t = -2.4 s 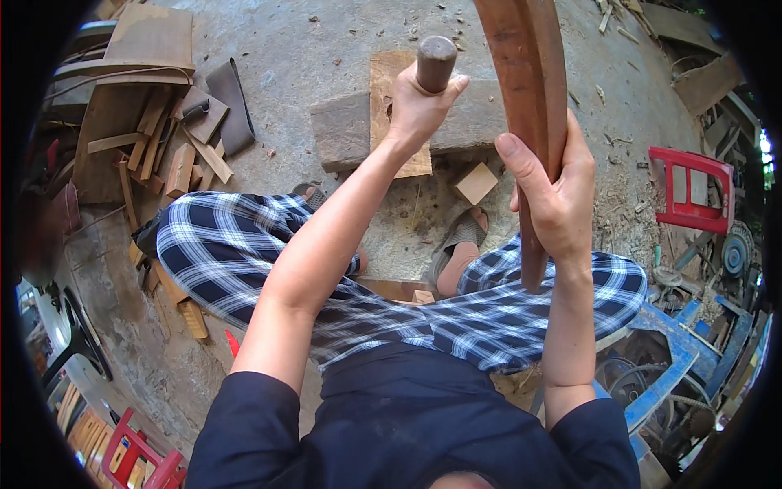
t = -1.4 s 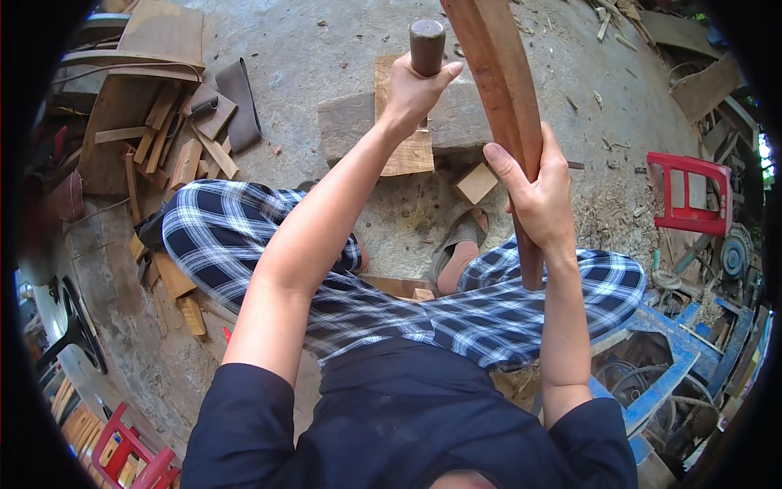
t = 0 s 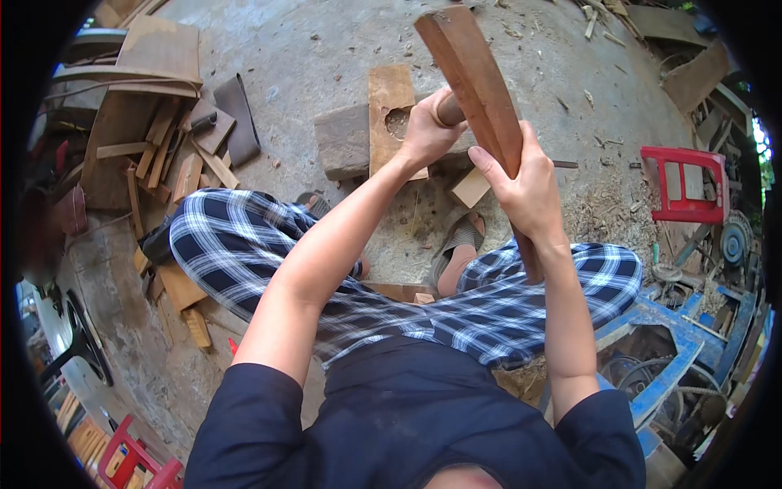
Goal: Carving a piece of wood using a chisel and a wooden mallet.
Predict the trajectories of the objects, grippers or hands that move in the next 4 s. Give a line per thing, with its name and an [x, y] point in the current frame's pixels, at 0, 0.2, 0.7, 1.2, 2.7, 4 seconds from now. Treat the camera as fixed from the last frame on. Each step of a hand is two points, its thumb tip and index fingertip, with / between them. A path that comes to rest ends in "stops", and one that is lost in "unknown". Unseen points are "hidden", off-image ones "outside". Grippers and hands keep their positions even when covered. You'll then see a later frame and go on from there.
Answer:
wooden-handled chisel: [445, 114] [416, 73] [434, 92] [438, 99] [389, 89] [469, 139]
long reddish wooden mallet: [495, 128] [510, 122] [526, 120] [544, 110] [511, 153] [526, 156]
left hand: [473, 119]/[465, 105] [450, 74]/[435, 82] [467, 96]/[450, 90] [468, 104]/[457, 92] [418, 74]/[407, 85] [483, 141]/[478, 129]
right hand: [470, 149]/[501, 133] [486, 150]/[504, 139] [498, 143]/[513, 136] [505, 131]/[523, 116] [490, 172]/[502, 167] [495, 192]/[513, 172]

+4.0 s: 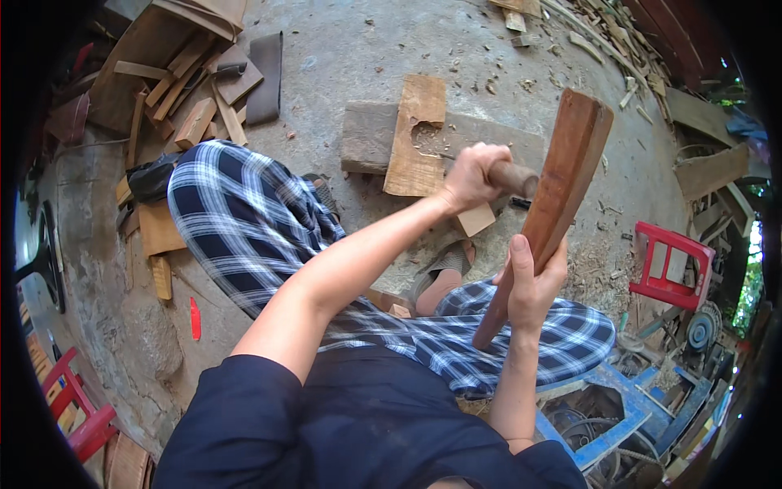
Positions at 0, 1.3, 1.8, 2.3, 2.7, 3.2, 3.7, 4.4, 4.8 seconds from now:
wooden-handled chisel: [494, 174] [492, 171] [480, 120] [479, 116] [498, 153] [494, 153] [498, 154] [489, 163] [449, 64]
long reddish wooden mallet: [551, 210] [621, 235] [566, 205] [552, 209] [611, 214] [577, 206] [590, 200] [533, 187] [547, 199]
left hand: [506, 179]/[506, 167] [508, 180]/[506, 165] [510, 128]/[496, 125] [507, 129]/[495, 117] [513, 157]/[509, 149] [506, 158]/[503, 148] [510, 157]/[507, 146] [503, 168]/[501, 155] [483, 67]/[470, 73]
right hand: [515, 235]/[532, 220] [594, 243]/[595, 221] [544, 228]/[543, 212] [534, 228]/[528, 213] [590, 236]/[584, 202] [559, 226]/[552, 204] [574, 217]/[567, 195] [509, 203]/[526, 196] [520, 216]/[525, 210]

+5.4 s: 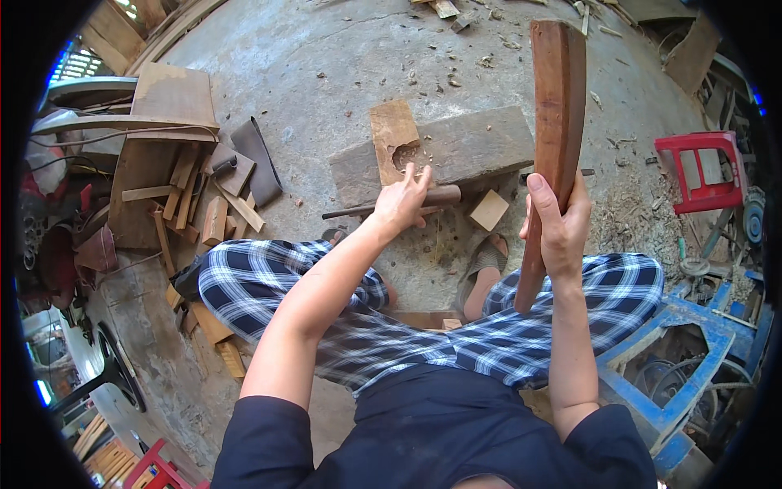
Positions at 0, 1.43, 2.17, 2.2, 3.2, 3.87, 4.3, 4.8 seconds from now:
wooden-handled chisel: [393, 204] [422, 99] [406, 109] [406, 111] [443, 128] [467, 147] [470, 158] [457, 138]
long reddish wooden mallet: [556, 156] [570, 165] [541, 158] [540, 158] [486, 141] [508, 159] [509, 163] [511, 169]
left hand: [418, 221]/[427, 168] [468, 97]/[448, 102] [439, 96]/[422, 103] [438, 96]/[422, 104] [475, 116]/[459, 115] [493, 147]/[480, 138] [494, 151]/[480, 142] [487, 141]/[475, 129]
right hand: [533, 175]/[537, 171] [547, 190]/[546, 171] [517, 190]/[525, 180] [515, 192]/[525, 178] [466, 166]/[491, 148] [491, 189]/[513, 171] [489, 193]/[511, 177] [486, 201]/[506, 186]

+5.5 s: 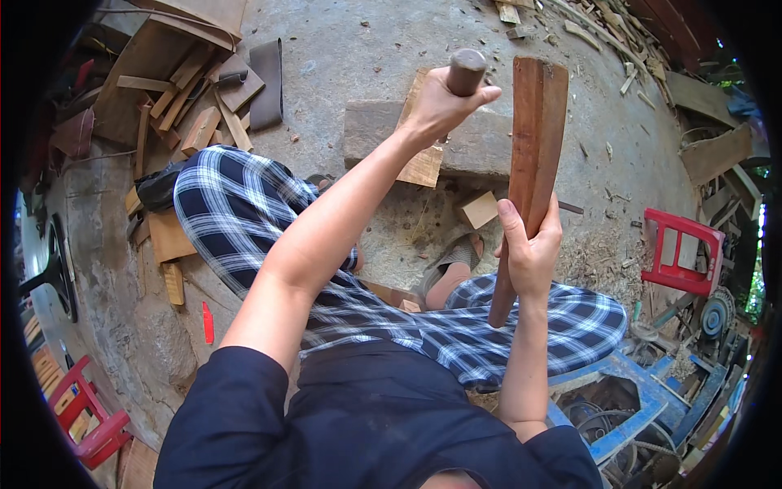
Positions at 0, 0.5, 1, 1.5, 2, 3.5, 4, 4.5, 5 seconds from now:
wooden-handled chisel: [459, 84] [477, 108] [496, 133] [497, 147] [465, 98] [449, 82] [492, 122] [484, 133] [436, 77]
long reddish wooden mallet: [530, 181] [545, 172] [586, 171] [553, 176] [546, 179] [541, 185] [590, 150] [535, 165] [534, 169]
left hand: [498, 93]/[476, 99] [511, 130]/[489, 121] [520, 160]/[519, 139] [521, 173]/[517, 151] [489, 92]/[474, 92] [489, 90]/[470, 93] [515, 125]/[505, 116] [507, 138]/[502, 125] [476, 77]/[453, 87]
right hand: [503, 200]/[518, 197] [513, 195]/[528, 193] [558, 181]/[569, 177] [522, 192]/[545, 186] [521, 193]/[533, 191] [515, 200]/[525, 197] [558, 159]/[574, 150] [511, 177]/[531, 172] [508, 183]/[523, 183]

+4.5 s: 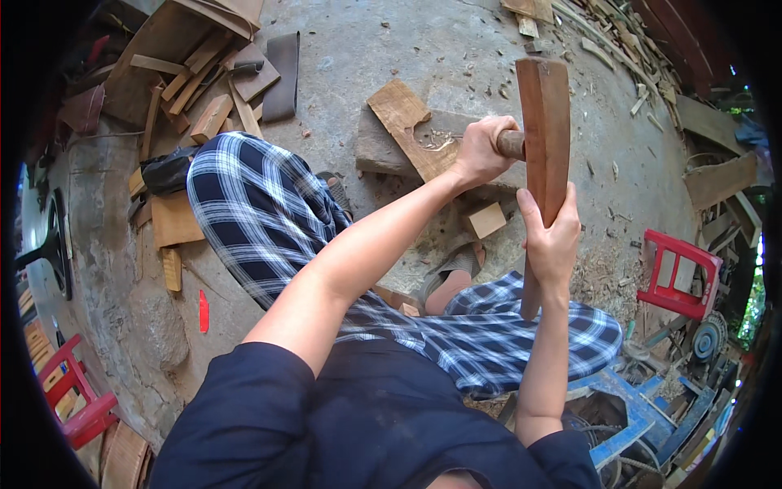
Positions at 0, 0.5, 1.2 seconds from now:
wooden-handled chisel: [499, 142] [457, 82] [471, 87]
left hand: [521, 148]/[517, 135] [496, 86]/[473, 94] [509, 100]/[488, 101]
right hand: [524, 188]/[542, 184] [521, 194]/[535, 194] [517, 195]/[531, 196]

